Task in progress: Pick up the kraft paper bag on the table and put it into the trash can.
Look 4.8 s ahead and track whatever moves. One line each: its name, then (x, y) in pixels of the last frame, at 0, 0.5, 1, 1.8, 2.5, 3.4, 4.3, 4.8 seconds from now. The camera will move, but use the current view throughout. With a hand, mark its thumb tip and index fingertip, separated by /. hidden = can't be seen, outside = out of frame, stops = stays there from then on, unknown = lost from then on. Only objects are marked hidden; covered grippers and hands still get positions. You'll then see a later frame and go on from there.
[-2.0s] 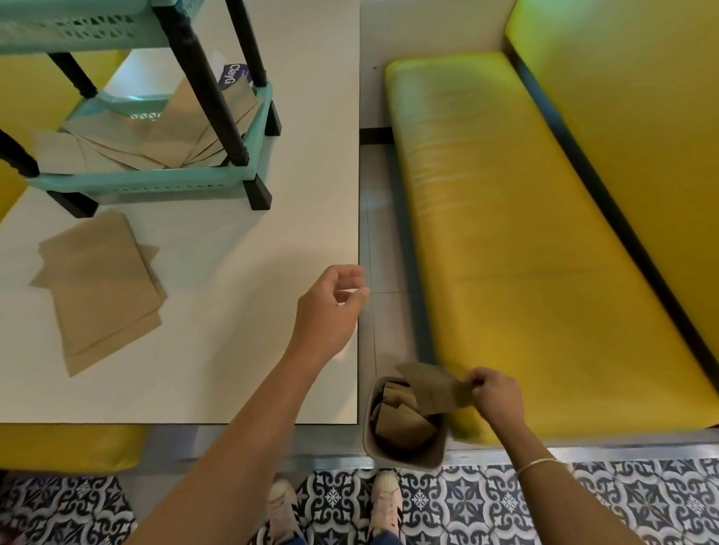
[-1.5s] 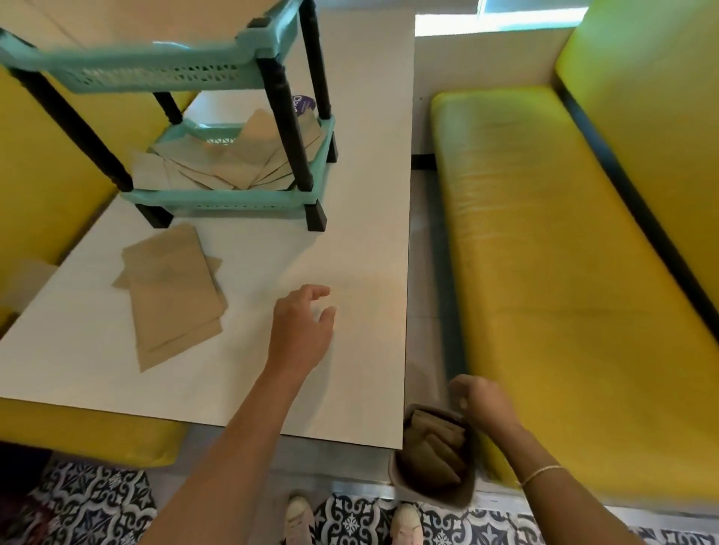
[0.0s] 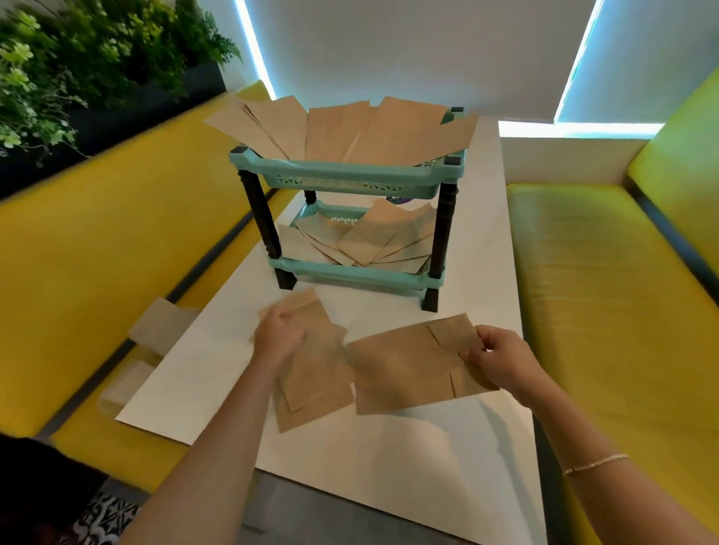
flat kraft paper bag: (418, 364) (439, 368) (602, 341) outside hidden hidden hidden hidden
flat kraft paper bag: (311, 354) (319, 359) (418, 333) (582, 409) (582, 542) outside stops
small bunch of kraft paper bags: hidden hidden (315, 368) (315, 368) (315, 368) (315, 368) (451, 370) (554, 403)
left hand: (303, 328)/(290, 311) (280, 314)/(273, 312) (400, 285)/(388, 272) (553, 390)/(560, 357) (590, 445)/(603, 428) (382, 374)/(359, 355) (444, 370)/(438, 373) (523, 378)/(518, 368)
right hand: (466, 345)/(453, 339) (507, 356)/(489, 362) (679, 354)/(649, 332) outside/(567, 530) (635, 522)/(612, 514) (565, 459)/(552, 447) (518, 389)/(528, 350) (595, 392)/(600, 368)

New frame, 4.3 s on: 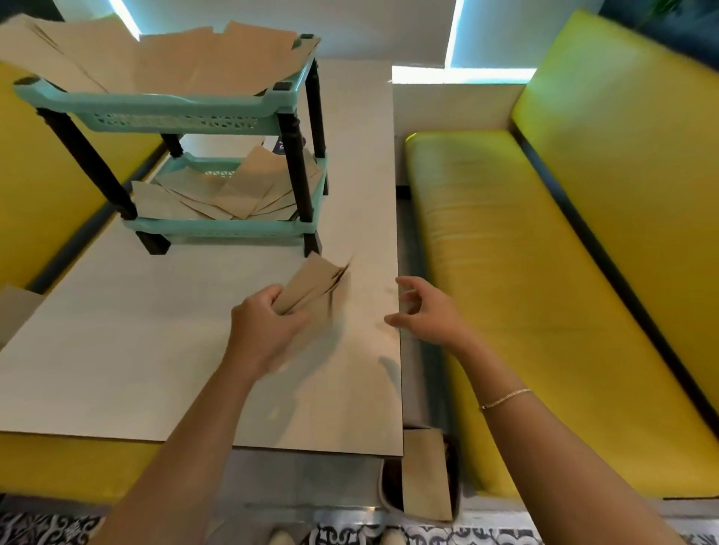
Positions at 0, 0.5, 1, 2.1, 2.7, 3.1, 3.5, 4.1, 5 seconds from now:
small bunch of kraft paper bags: (306, 303) (397, 317) (421, 307) (439, 321) (459, 393) (434, 453) (425, 470) hidden hidden
left hand: (304, 306)/(298, 310) (376, 301)/(373, 294) (403, 295)/(383, 285) (431, 314)/(418, 299) (432, 310)/(423, 302) (399, 318)/(400, 312) (393, 317)/(395, 312) (323, 199)/(326, 192) (62, 41)/(63, 37)
right hand: (380, 314)/(392, 278) (437, 303)/(442, 282) (471, 321)/(485, 283) (466, 323)/(495, 292) (505, 370)/(491, 373) (462, 437)/(444, 424) (447, 418)/(435, 409) (382, 224)/(377, 216) (270, 71)/(275, 74)

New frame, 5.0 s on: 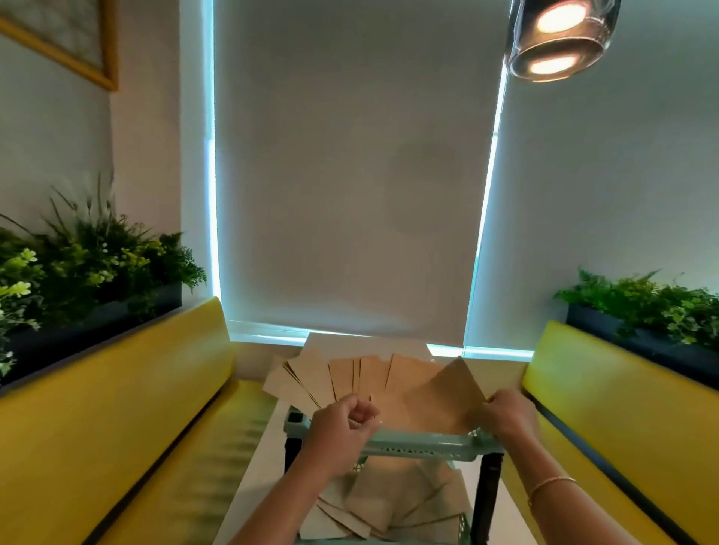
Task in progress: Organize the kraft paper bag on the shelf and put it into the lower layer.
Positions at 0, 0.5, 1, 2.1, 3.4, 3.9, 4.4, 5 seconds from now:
thick stack of kraft paper bags: (388, 396) (397, 356) (357, 347) (382, 351) (382, 362) (435, 351) (440, 363) (425, 376)
left hand: (379, 411)/(379, 408) (409, 365)/(385, 326) (360, 350)/(353, 347) (356, 348)/(357, 347) (374, 349)/(364, 343) (388, 387)/(365, 375) (385, 401)/(358, 376) (411, 352)/(395, 345)
right hand: (479, 417)/(483, 419) (414, 279)/(421, 268) (410, 415)/(440, 399) (422, 332)/(418, 330) (412, 334)/(410, 334) (448, 349)/(452, 334) (454, 357)/(459, 347) (429, 366)/(440, 358)

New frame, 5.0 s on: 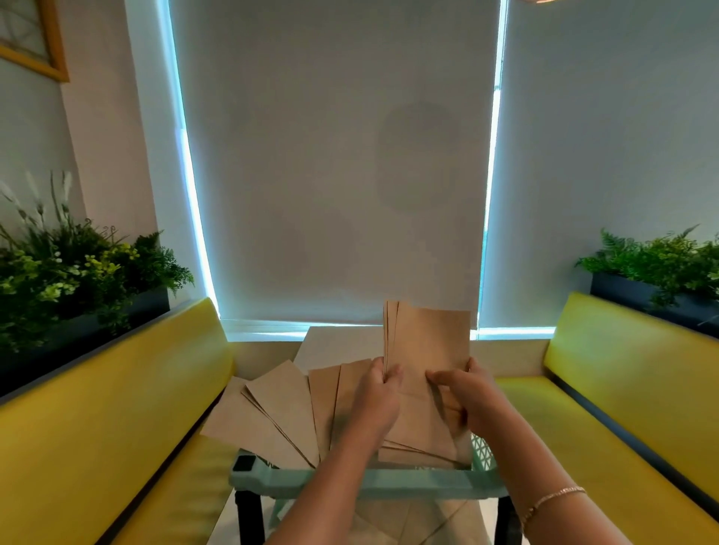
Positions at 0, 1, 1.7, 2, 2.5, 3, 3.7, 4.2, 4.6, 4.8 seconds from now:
thick stack of kraft paper bags: (425, 382) (416, 376) (427, 379) (439, 370) (406, 381) (401, 388) (425, 376) (431, 368) (421, 352) (420, 362)
left hand: (398, 360)/(381, 349) (381, 351)/(396, 356) (368, 402)/(313, 381) (362, 364)/(348, 367) (376, 323)/(387, 332) (368, 341)/(374, 359) (315, 395)/(280, 362) (296, 369)/(289, 364) (365, 317)/(355, 315) (378, 312)/(373, 310)
right hand: (425, 374)/(439, 361) (431, 374)/(440, 355) (435, 377)/(453, 357) (449, 373)/(463, 353) (415, 382)/(424, 363) (408, 408)/(415, 383) (438, 400)/(435, 372) (443, 392)/(441, 367) (436, 362)/(439, 339) (433, 373)/(432, 352)

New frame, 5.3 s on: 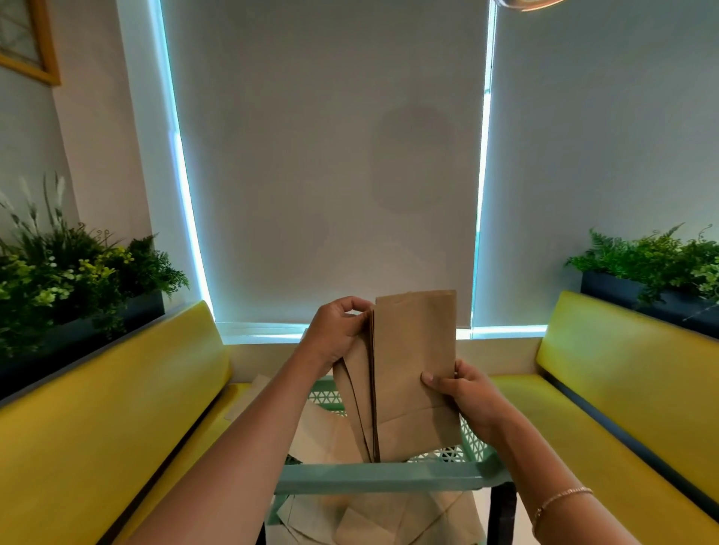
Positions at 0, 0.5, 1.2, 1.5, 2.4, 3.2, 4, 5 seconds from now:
thick stack of kraft paper bags: (412, 375) (422, 356) (407, 376) (413, 377) (389, 376) (366, 361) (377, 410) (383, 378)
left hand: (376, 310)/(377, 311) (374, 372)/(377, 362) (368, 352)/(382, 348) (327, 361)/(300, 347) (363, 313)/(373, 324) (323, 343)/(313, 334) (346, 414)/(314, 387) (370, 403)/(360, 380)
right hand: (419, 378)/(421, 367) (434, 360)/(439, 351) (416, 378)/(418, 367) (422, 380)/(425, 367) (399, 371)/(400, 361) (422, 388)/(423, 359) (418, 401)/(421, 377) (406, 413)/(392, 399)

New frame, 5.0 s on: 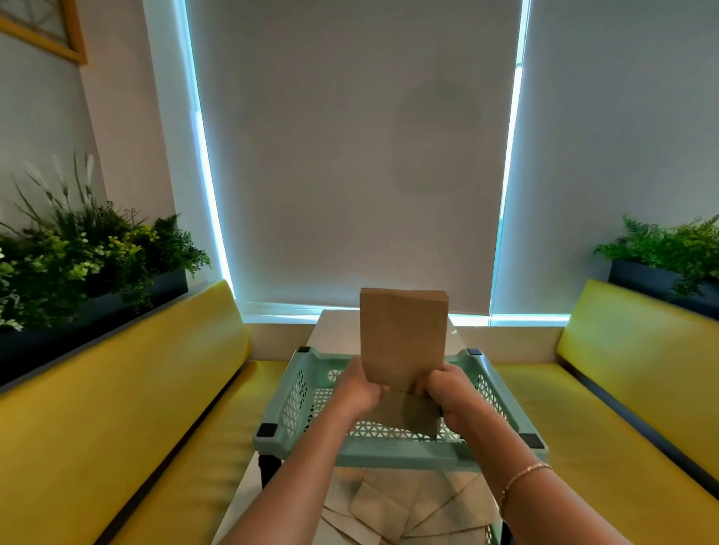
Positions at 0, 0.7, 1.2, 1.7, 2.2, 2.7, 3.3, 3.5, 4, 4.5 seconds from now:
thick stack of kraft paper bags: (402, 360) (363, 347) (377, 358) (389, 384) (390, 382) (385, 413) stops
folded kraft paper bag: (385, 502) (385, 502) (385, 502) (385, 502) (385, 502) (385, 502) (385, 502) (385, 502) (377, 509) (370, 519)
left hand: (389, 383)/(379, 361) (383, 376)/(383, 374) (382, 380)/(383, 379) (333, 389)/(335, 384) (328, 386)/(325, 391) (330, 417)/(318, 405) (394, 510)/(391, 507) (379, 541)/(376, 532) (363, 520)/(356, 508) (364, 503)/(354, 492)
right hand: (425, 395)/(411, 380) (433, 362)/(433, 352) (429, 372)/(434, 356) (441, 391)/(434, 382) (447, 386)/(441, 388) (439, 411)/(443, 408) outside/(420, 541) (419, 520)/(424, 489) (390, 507)/(416, 485) (404, 498)/(417, 483)

